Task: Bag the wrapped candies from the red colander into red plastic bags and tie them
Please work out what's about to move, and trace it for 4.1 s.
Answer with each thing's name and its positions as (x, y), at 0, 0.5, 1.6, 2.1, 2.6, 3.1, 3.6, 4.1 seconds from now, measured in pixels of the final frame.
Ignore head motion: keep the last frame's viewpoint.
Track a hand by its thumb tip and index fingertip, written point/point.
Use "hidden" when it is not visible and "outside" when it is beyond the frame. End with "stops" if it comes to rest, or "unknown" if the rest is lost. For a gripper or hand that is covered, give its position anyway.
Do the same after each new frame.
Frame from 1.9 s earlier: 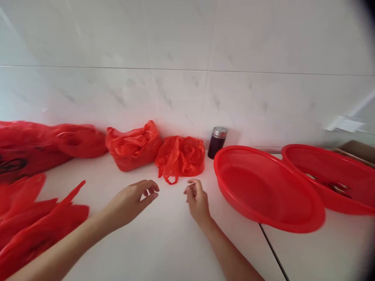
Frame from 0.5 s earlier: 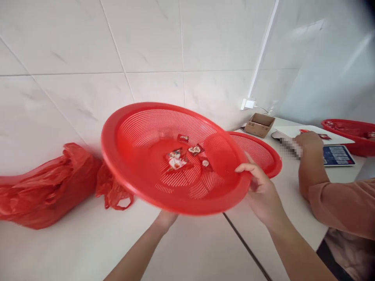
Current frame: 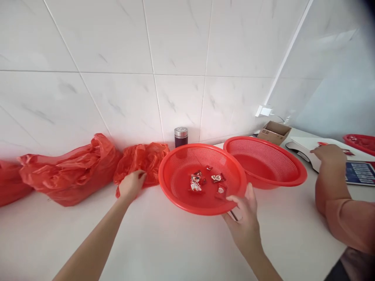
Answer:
red plastic colander: (202, 179) (193, 178) stops
small red plastic bag: (136, 168) hidden (97, 210) (84, 265) (121, 262) outside (175, 258) (173, 274)
dark red wrapped candy: (209, 168) (201, 177) stops
right hand: (224, 209)/(227, 201) (196, 216)/(190, 207) (131, 216)/(127, 206) (106, 250)/(99, 238) (178, 231)/(181, 226) (214, 269)/(203, 270) (220, 278)/(198, 231) (195, 192)/(188, 177)

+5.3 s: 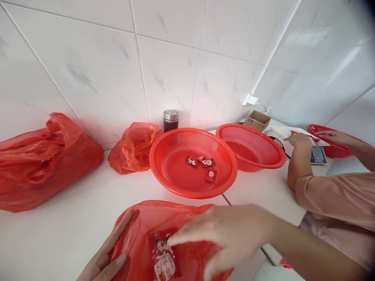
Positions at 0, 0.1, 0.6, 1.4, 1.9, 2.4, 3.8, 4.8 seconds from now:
small red plastic bag: hidden hidden hidden (167, 253) (169, 253) (169, 251) outside hidden
dark red wrapped candy: (192, 162) (191, 161) (190, 159) (188, 254) (188, 254) (188, 254) hidden hidden
red and white wrapped candy: (207, 162) (207, 162) (207, 162) (207, 162) (206, 167) (186, 216) hidden hidden
red wrapped candy: (211, 175) (211, 175) (211, 175) (211, 175) (211, 177) (182, 234) hidden hidden
right hand: (200, 266)/(164, 231) (196, 180)/(181, 167) (191, 163)/(188, 161) (205, 220)/(181, 211) (197, 170)/(196, 166) (177, 233)/(181, 217) (225, 178)/(224, 179) unknown

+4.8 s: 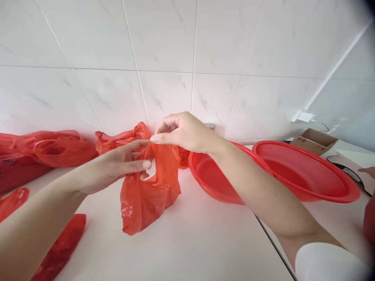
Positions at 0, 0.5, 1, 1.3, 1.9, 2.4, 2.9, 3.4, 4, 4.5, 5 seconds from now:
small red plastic bag: (150, 191) (140, 201) (149, 188) (144, 215) (151, 203) (159, 205) (164, 199) (163, 200) (164, 202) (159, 203) (158, 208)
right hand: (148, 139)/(154, 142) (151, 153)/(152, 154) (150, 157)/(142, 153) (150, 176)/(151, 180) (160, 193)/(169, 189) (175, 194)/(180, 192) (181, 193)/(180, 190) (167, 192)/(166, 184) (170, 200)/(168, 193) (176, 194)/(172, 198) (176, 193)/(170, 190)

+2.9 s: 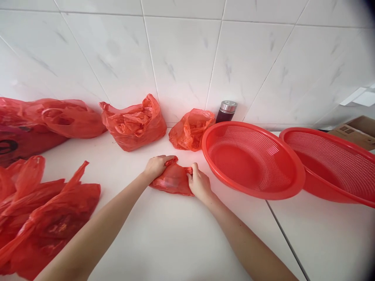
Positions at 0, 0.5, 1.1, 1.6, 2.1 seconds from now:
small red plastic bag: (172, 179) (171, 181) (173, 182) (168, 184) (168, 191)
left hand: (167, 163)/(176, 159) (171, 166)/(178, 161) (171, 166)/(179, 161) (158, 155)/(159, 157) (170, 173)/(171, 163)
right hand: (190, 175)/(190, 172) (177, 174)/(176, 165) (179, 182)/(177, 174) (186, 178)/(182, 181) (187, 178)/(180, 173)

